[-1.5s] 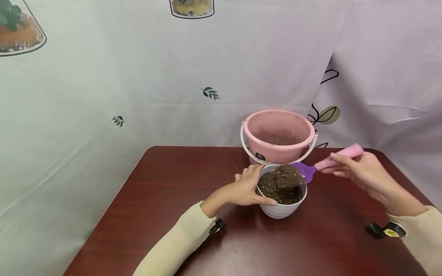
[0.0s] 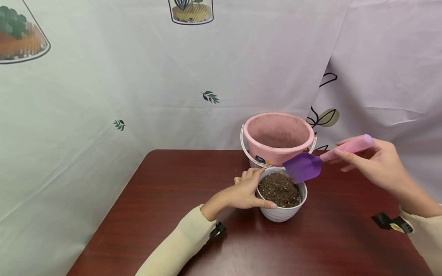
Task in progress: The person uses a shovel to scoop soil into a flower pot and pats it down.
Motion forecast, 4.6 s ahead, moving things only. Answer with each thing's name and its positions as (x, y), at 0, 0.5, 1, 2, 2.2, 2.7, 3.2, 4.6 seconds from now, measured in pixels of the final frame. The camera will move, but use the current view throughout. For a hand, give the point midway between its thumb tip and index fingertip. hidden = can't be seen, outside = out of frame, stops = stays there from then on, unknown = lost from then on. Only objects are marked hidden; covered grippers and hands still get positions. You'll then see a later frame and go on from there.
purple shovel with pink handle: (325, 157) (317, 168) (308, 179) (301, 191) stops
right hand: (338, 152) (329, 162) (324, 176) (314, 197) stops

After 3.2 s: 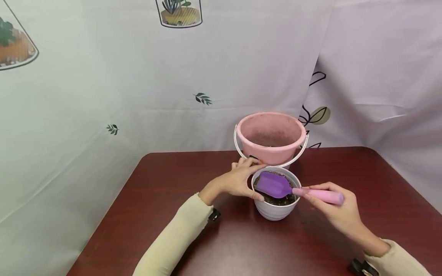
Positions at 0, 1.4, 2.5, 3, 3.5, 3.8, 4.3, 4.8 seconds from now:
left hand: (263, 183) (268, 188) (263, 189) (258, 187) (258, 196) (263, 205) (265, 187) (272, 186)

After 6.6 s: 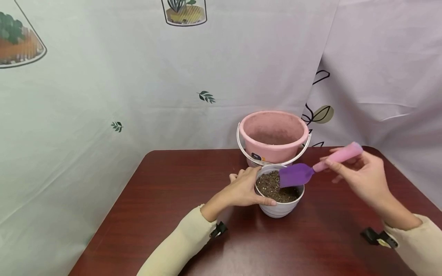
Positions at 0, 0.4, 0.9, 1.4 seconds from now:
purple shovel with pink handle: (317, 168) (317, 131) (290, 124) hidden
right hand: (328, 160) (330, 118) (295, 114) unknown

